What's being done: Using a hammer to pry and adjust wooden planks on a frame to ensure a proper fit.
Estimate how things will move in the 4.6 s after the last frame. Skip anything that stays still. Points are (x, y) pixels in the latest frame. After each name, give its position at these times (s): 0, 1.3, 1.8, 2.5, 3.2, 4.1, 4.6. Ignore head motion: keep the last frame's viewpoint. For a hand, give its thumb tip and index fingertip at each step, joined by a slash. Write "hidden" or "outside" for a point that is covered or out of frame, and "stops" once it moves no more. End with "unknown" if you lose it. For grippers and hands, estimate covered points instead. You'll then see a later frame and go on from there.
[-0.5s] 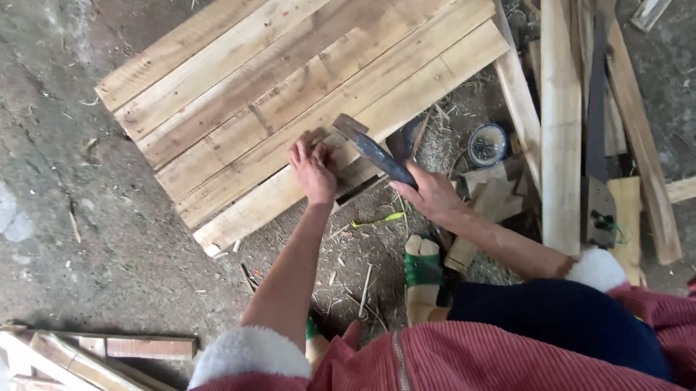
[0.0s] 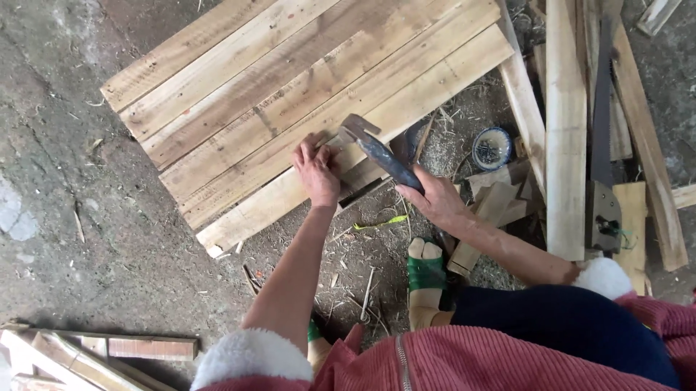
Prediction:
claw hammer with dark handle: (381, 155) (383, 153) (373, 156) (370, 159) (377, 142) (372, 157) (373, 150)
left hand: (337, 156)/(336, 154) (314, 185)/(309, 148) (318, 181)/(317, 148) (339, 190)/(316, 150) (320, 184)/(318, 149) (318, 184)/(321, 147) (297, 182)/(318, 180)

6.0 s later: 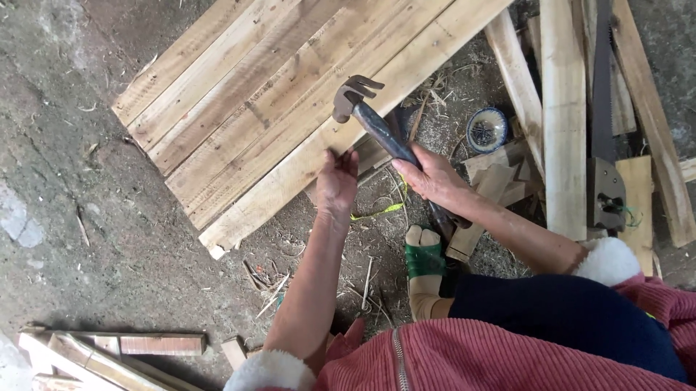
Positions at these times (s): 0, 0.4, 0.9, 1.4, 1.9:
left hand: (321, 152)/(333, 150) (333, 148)/(348, 147) (349, 147)/(334, 108) (347, 152)/(327, 105) (354, 148)/(322, 106)

